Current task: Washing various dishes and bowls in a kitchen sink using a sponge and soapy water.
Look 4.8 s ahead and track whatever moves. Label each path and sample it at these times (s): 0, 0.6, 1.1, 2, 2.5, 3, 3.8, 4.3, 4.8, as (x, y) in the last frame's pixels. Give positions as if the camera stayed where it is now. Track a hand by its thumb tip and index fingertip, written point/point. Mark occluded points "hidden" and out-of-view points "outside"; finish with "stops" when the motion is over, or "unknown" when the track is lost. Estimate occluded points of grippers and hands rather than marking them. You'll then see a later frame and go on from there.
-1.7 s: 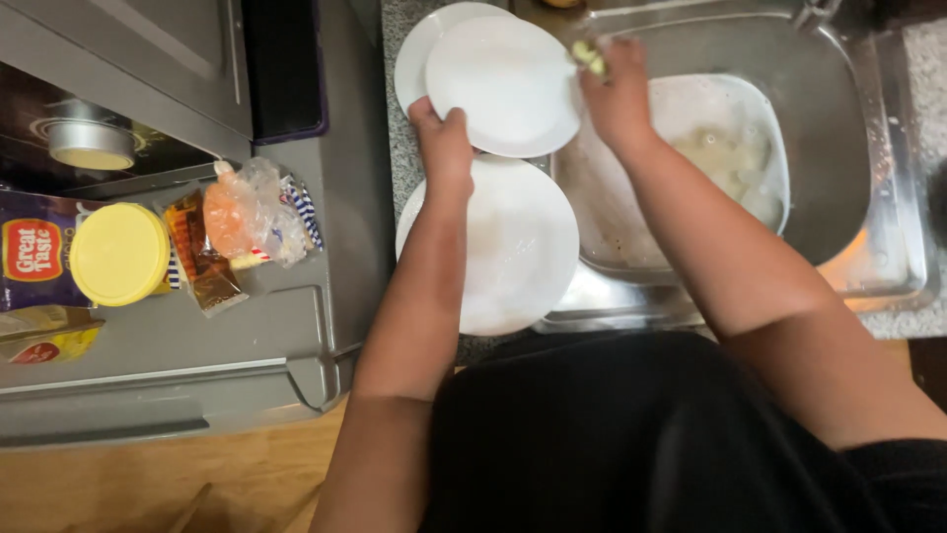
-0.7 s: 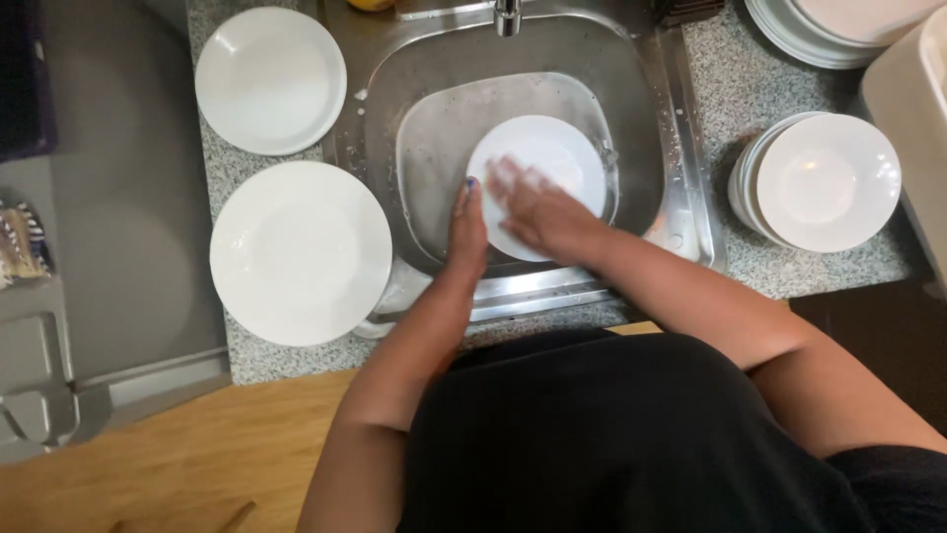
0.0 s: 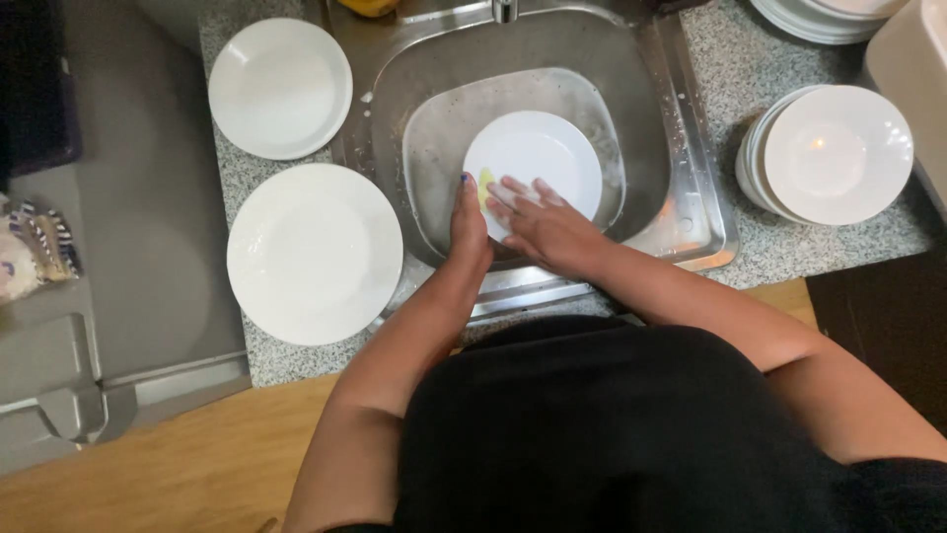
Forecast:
small white plate: (533, 179) (523, 173) (539, 176) (582, 184) (559, 182) (556, 176) (555, 158) (541, 168) (549, 172)
yellow-green sponge: (491, 187) (513, 207) (502, 193) (617, 89) (555, 129) (583, 125) (628, 143) (574, 210) (531, 203)
left hand: (463, 180)/(478, 175) (458, 187)/(476, 179) (469, 183)/(495, 175) (546, 211)/(552, 194) (545, 210)/(553, 193) (536, 204)/(546, 188) (488, 178)/(506, 173) (492, 182)/(512, 172) (489, 177)/(519, 168)
right hand: (507, 245)/(489, 204) (537, 247)/(520, 219) (511, 252)/(493, 196) (617, 78)/(618, 75) (562, 152)/(550, 121) (578, 141)/(582, 108) (609, 149)/(603, 137) (562, 224)/(547, 206) (542, 259)/(531, 201)

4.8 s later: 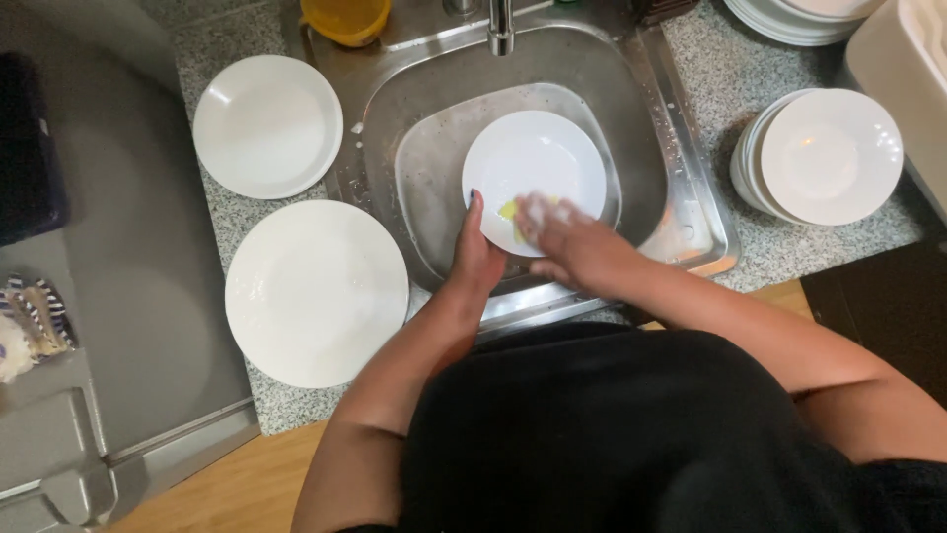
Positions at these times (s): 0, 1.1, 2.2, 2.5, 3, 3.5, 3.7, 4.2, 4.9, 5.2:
small white plate: (534, 182) (533, 189) (517, 178) (538, 190) (516, 181) (523, 186) (528, 192) (529, 197) (511, 205) (504, 196)
yellow-green sponge: (518, 216) (499, 224) (521, 222) (539, 208) (570, 187) (600, 165) (603, 166) (606, 175) (594, 175) (594, 166)
left hand: (475, 193)/(504, 180) (462, 198)/(500, 188) (453, 202)/(485, 189) (466, 200)/(499, 186) (456, 202)/(486, 188) (456, 203)/(485, 191) (471, 204)/(488, 201) (479, 217)/(469, 199) (471, 231)/(457, 207) (459, 230)/(434, 201)
right hand: (535, 271)/(517, 215) (521, 277)/(497, 228) (530, 266)/(508, 229) (522, 243)/(514, 186) (521, 253)/(516, 205) (580, 179)/(587, 150) (585, 182)/(589, 163) (588, 187)/(588, 163) (583, 187)/(580, 163) (582, 177)/(573, 144)

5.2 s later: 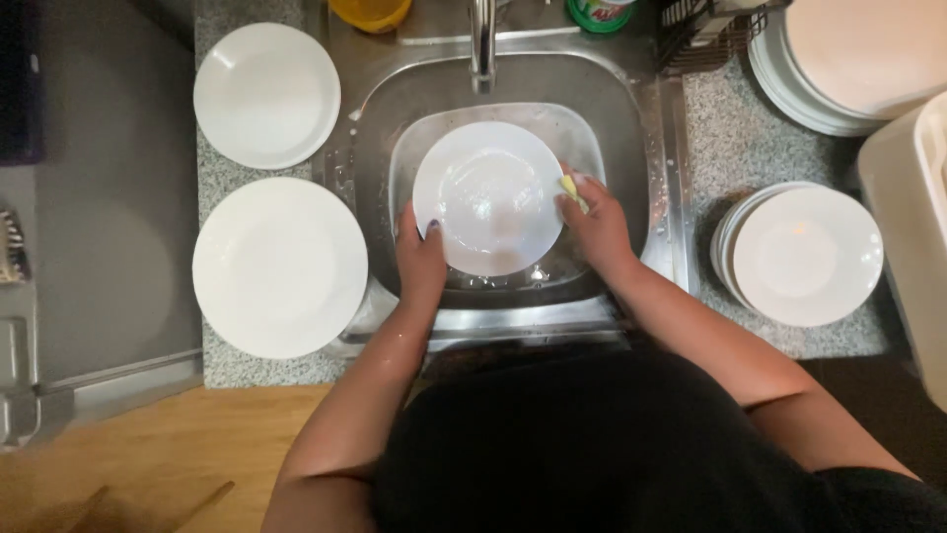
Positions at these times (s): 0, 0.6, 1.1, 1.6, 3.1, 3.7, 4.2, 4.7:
small white plate: (490, 198) (328, 243) (310, 262) (308, 263) (291, 287) stops
small white plate: (266, 95) (266, 95) (266, 95) (266, 95) (281, 71) (361, 145) (498, 214) (508, 228)
yellow-green sponge: (573, 191) (422, 221) (392, 233) (396, 218) (375, 75) (459, 154) hidden hidden
left hand: (433, 224)/(415, 190) (294, 263)/(246, 225) (293, 277)/(241, 249) (277, 280)/(240, 247) (270, 119)/(259, 112) (337, 178)/(320, 127) (451, 228)/(451, 212) (447, 222)/(456, 210)
right hand: (560, 199)/(557, 166) (413, 241)/(408, 203) (391, 248)/(387, 219) (387, 226)/(386, 213) (379, 92)/(369, 60) (454, 162)/(450, 140) (471, 269)/(462, 215) (470, 299)/(469, 237)

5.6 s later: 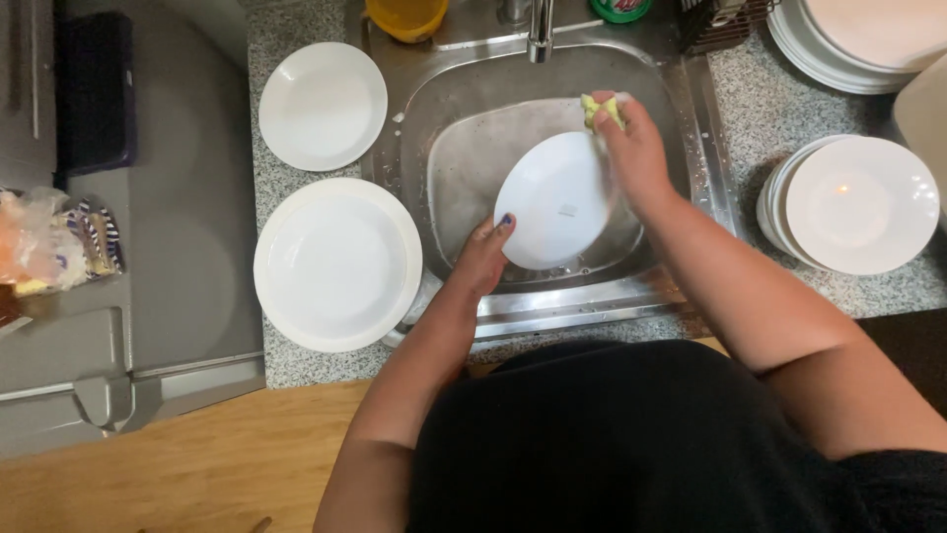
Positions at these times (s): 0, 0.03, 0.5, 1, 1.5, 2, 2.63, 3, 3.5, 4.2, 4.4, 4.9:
small white plate: (555, 200) (553, 201) (537, 198) (533, 187) (536, 187) (539, 182) (540, 199) (543, 210) (539, 208) (521, 204) (530, 212) (532, 219)
yellow-green sponge: (599, 110) (596, 108) (527, 147) (525, 155) (533, 144) (613, 159) (558, 238) (566, 260) (559, 237) (539, 223) (544, 188) (484, 219)
left hand: (508, 218)/(522, 209) (509, 218)/(523, 209) (511, 220)/(521, 202) (498, 208)/(510, 195) (474, 202)/(497, 187) (467, 201)/(497, 186) (483, 213)/(502, 201) (494, 226)/(496, 202) (489, 228)/(492, 198) (472, 220)/(479, 203) (473, 216)/(490, 202) (469, 216)/(491, 202)
right hand: (594, 121)/(589, 109) (584, 131)/(579, 114) (524, 198)/(529, 141) (515, 217)/(521, 156) (521, 208)/(528, 142) (593, 171)/(612, 132) (586, 255)/(560, 243) (568, 281)/(550, 257) (558, 230)/(549, 217) (539, 269)/(530, 217) (529, 220)/(542, 165) (486, 246)/(479, 193)

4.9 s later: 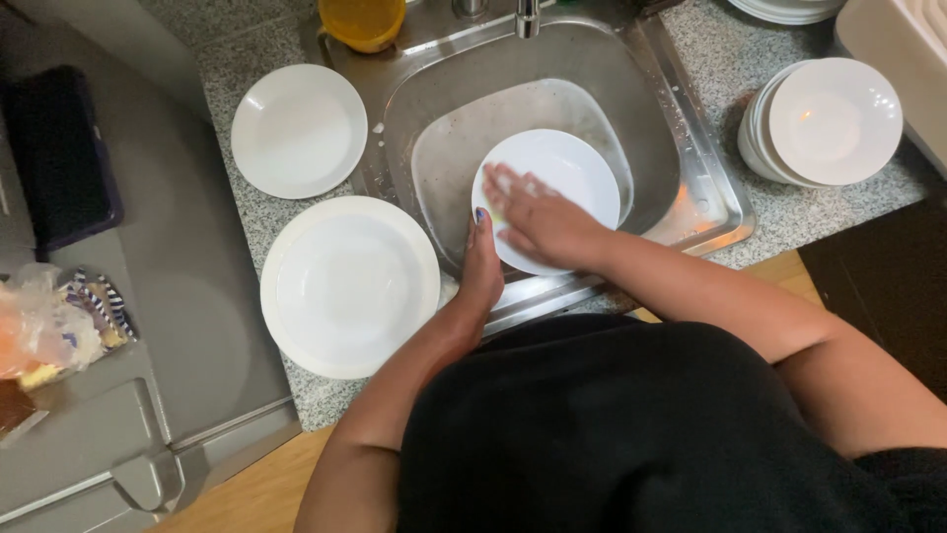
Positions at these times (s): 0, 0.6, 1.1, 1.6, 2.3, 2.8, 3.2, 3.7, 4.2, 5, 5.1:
small white plate: (545, 200) (534, 198) (519, 184) (524, 179) (515, 180) (512, 192) (551, 184) (537, 184) (534, 188) (506, 181) (502, 180)
yellow-green sponge: (499, 209) (530, 193) (574, 189) (503, 213) (510, 196) (567, 212) (606, 117) (489, 233) (489, 198) (520, 176) (505, 216)
left hand: (478, 211)/(493, 194) (471, 211)/(483, 196) (466, 212)/(470, 197) (466, 211)/(473, 198) (463, 211)/(469, 196) (440, 211)/(470, 189) (501, 226)/(494, 202) (513, 240)/(516, 218) (511, 239)/(515, 220) (482, 221)/(485, 197) (479, 222)/(482, 198)
right hand: (506, 236)/(488, 183) (523, 225)/(525, 167) (573, 225)/(557, 191) (526, 277)/(499, 237) (517, 265)/(504, 203) (580, 221)/(551, 211) (584, 126)/(580, 128) (509, 244)/(481, 219) (509, 233)/(477, 198) (522, 238)/(517, 176) (519, 274)/(501, 213)

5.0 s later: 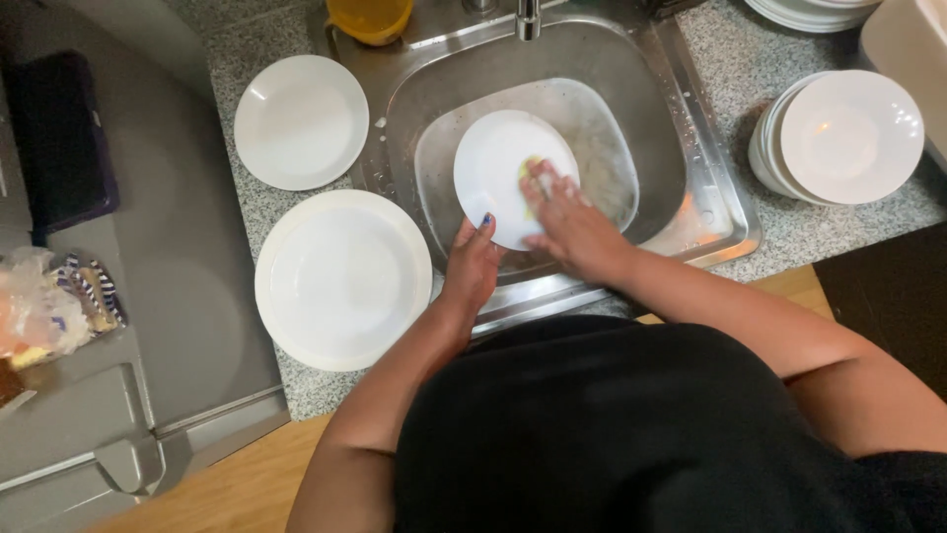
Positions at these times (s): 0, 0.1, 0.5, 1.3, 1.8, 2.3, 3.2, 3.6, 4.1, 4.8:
small white plate: (515, 179) (511, 179) (519, 183) (542, 193) (516, 180) (526, 182) (534, 202) (534, 199) (544, 209) (546, 208)
yellow-green sponge: (530, 176) (511, 216) (563, 162) (501, 168) (519, 174) (603, 154) (564, 213) (517, 219) (531, 168) (521, 200)
left hand: (488, 219)/(493, 195) (485, 219)/(490, 195) (482, 217)/(488, 196) (509, 238)/(520, 218) (484, 219)/(491, 196) (476, 216)/(485, 195) (484, 230)/(480, 197) (486, 226)/(480, 192) (489, 222)/(488, 196) (478, 217)/(487, 199)
right hand: (527, 238)/(526, 175) (522, 276)/(508, 212) (554, 185)/(571, 138) (513, 197)/(496, 173) (527, 215)/(513, 174) (587, 159)/(586, 148) (557, 232)/(532, 214) (536, 242)/(517, 212) (532, 223)/(524, 167) (527, 252)/(513, 198)

